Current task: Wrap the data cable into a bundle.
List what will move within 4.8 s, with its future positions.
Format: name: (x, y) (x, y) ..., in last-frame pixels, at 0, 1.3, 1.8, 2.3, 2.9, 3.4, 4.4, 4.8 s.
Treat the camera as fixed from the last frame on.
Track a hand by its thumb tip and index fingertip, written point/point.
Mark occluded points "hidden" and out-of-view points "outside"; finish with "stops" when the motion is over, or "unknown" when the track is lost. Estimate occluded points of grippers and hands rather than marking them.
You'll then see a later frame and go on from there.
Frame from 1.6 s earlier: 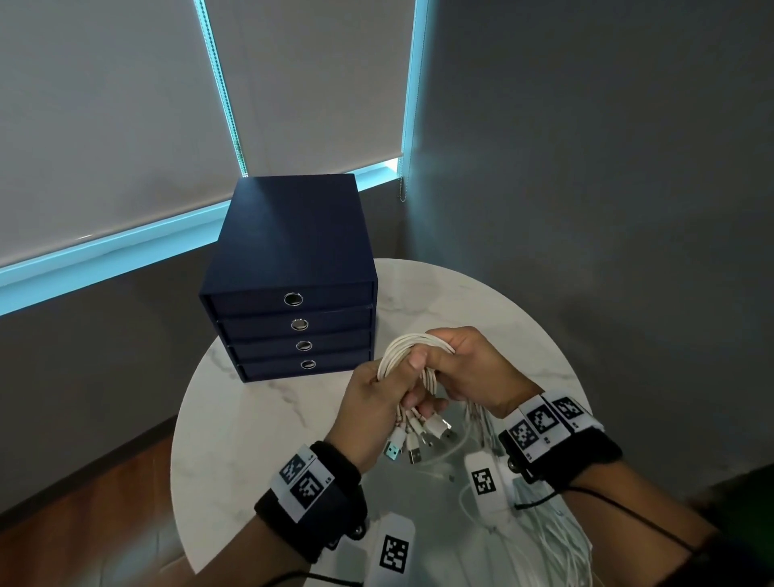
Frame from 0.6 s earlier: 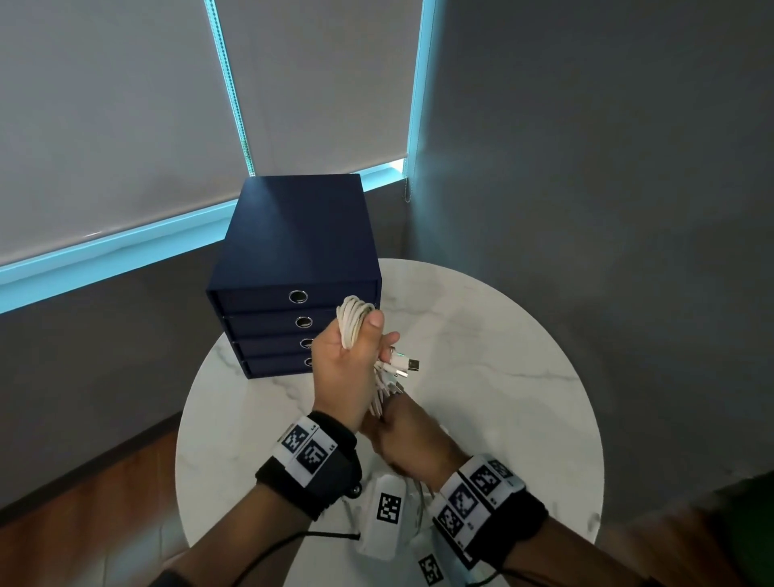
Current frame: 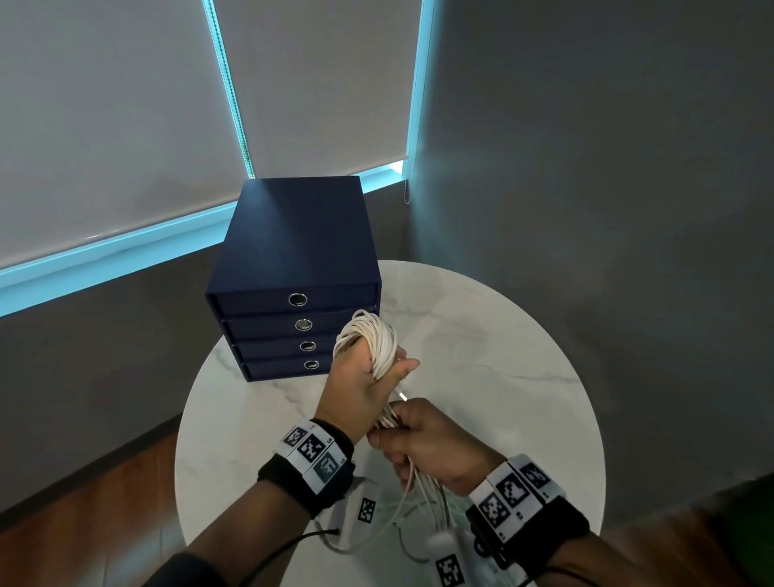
white data cable bundle: (377, 363) (419, 407) (419, 390) (398, 365) (390, 369) (375, 369) (391, 375) (391, 383)
left hand: (412, 359)/(398, 360) (425, 422)/(418, 416) (431, 374)/(408, 396) (411, 348)/(398, 377) (410, 361)/(406, 367) (376, 336)/(375, 356) (429, 380)/(405, 374) (424, 393)/(409, 384)
right hand: (374, 440)/(381, 446) (452, 391)/(447, 383) (428, 368)/(433, 383) (393, 409)/(396, 391) (389, 440)/(391, 449) (417, 423)/(407, 431) (396, 443)/(391, 448) (408, 454)/(402, 452)

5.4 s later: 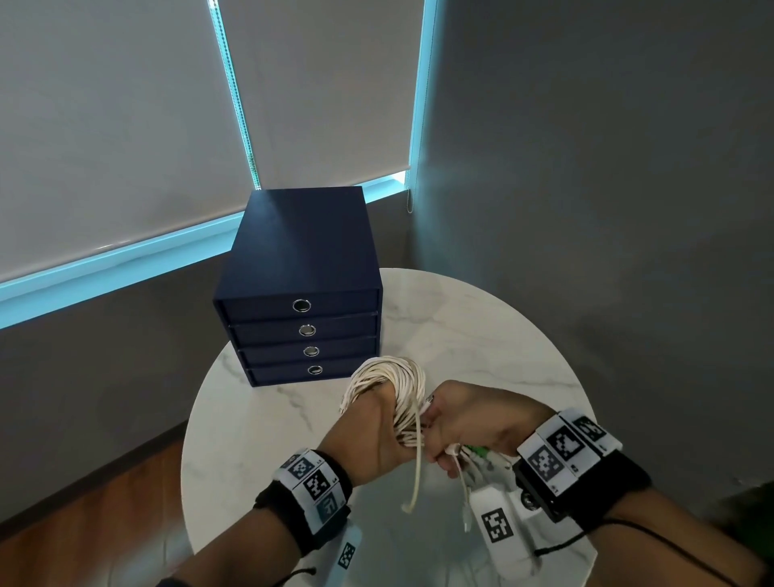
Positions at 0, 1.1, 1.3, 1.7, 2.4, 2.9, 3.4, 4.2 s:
white data cable bundle: (394, 399) (393, 420) (401, 428) (410, 434) (413, 421) (350, 360) (348, 373) (386, 415)
left hand: (431, 437)/(418, 415) (419, 408)/(398, 415) (426, 419)/(414, 431) (428, 421)/(412, 431) (426, 407)/(409, 426) (354, 325)/(354, 348) (371, 369)/(365, 390) (395, 364)/(394, 422)
right hand: (431, 459)/(429, 459) (430, 381)/(390, 346) (438, 385)/(396, 355) (420, 387)/(422, 379) (413, 369)/(421, 377) (374, 449)/(381, 443) (378, 424)/(393, 431) (404, 350)/(399, 350)

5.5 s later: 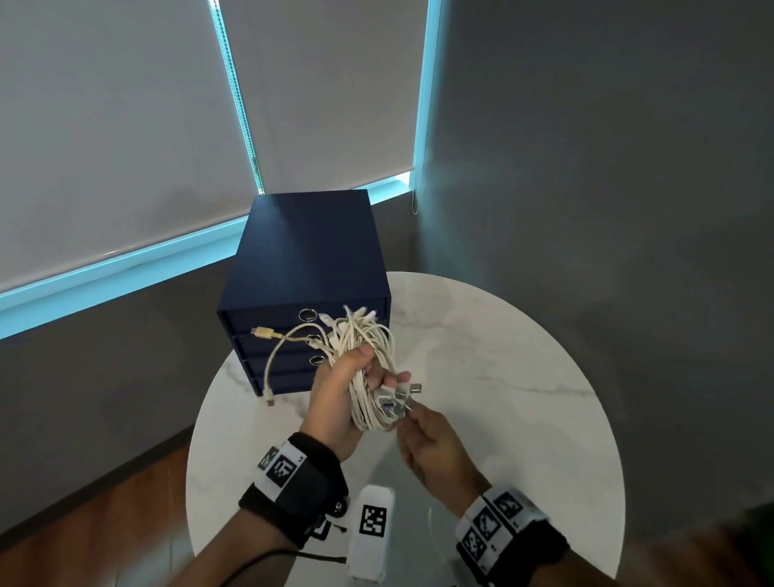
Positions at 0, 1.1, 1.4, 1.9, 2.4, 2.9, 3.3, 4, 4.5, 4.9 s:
white data cable bundle: (364, 373) (397, 423) (398, 416) (386, 409) (391, 411) (402, 436) (403, 430) (399, 477) (378, 459) (365, 487)
left hand: (376, 350)/(369, 380) (413, 397)/(399, 424) (401, 390)/(390, 411) (390, 382)/(381, 403) (391, 405)/(396, 405) (397, 422)/(403, 429) (399, 424)/(402, 430) (388, 459)/(390, 435) (359, 439)/(359, 432) (353, 460)/(346, 450)
right hand: (400, 417)/(389, 426) (405, 356)/(401, 340) (407, 341)/(396, 359) (385, 369)/(375, 375) (386, 384)/(397, 367) (403, 431)/(375, 339) (405, 422)/(392, 386) (400, 450)/(390, 445) (390, 450)/(381, 446) (365, 471)/(355, 457)

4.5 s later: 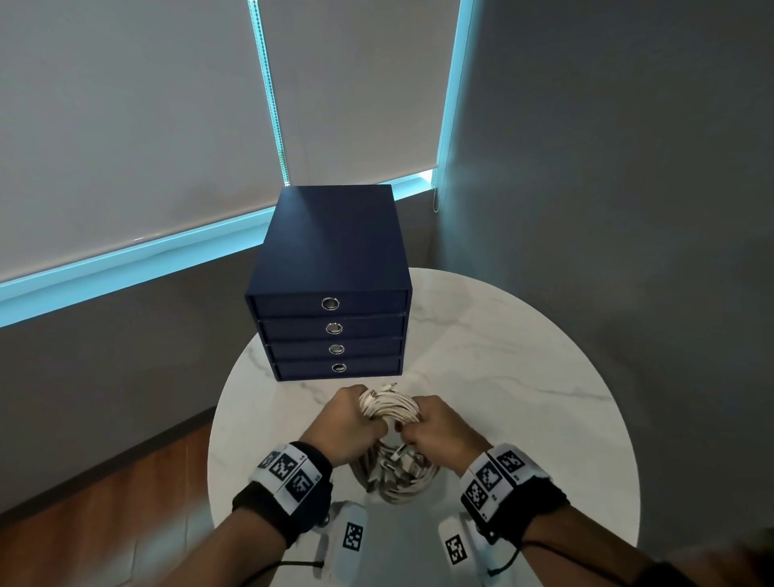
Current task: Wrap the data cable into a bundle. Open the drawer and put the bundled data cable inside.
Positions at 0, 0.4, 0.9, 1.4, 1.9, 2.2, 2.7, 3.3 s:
white data cable bundle: (394, 445) (381, 471) (349, 481) (387, 454) (424, 427) (423, 425) (409, 418) (341, 383)
navy drawer with ring pull: (339, 367) (339, 367) (339, 367) (339, 367) (338, 368) (338, 368) (332, 416) (329, 459)
left hand: (376, 425)/(377, 418) (369, 445)/(364, 435) (342, 451)/(345, 439) (327, 381)/(350, 391) (336, 374)/(342, 374) (349, 366)/(351, 369) (344, 419)/(347, 424) (323, 493)/(329, 482)
right hand: (406, 437)/(397, 433) (381, 455)/(372, 442) (354, 456)/(355, 458) (394, 444)/(391, 444) (426, 420)/(425, 418) (425, 420)/(423, 417) (413, 415)/(409, 409) (344, 380)/(344, 384)

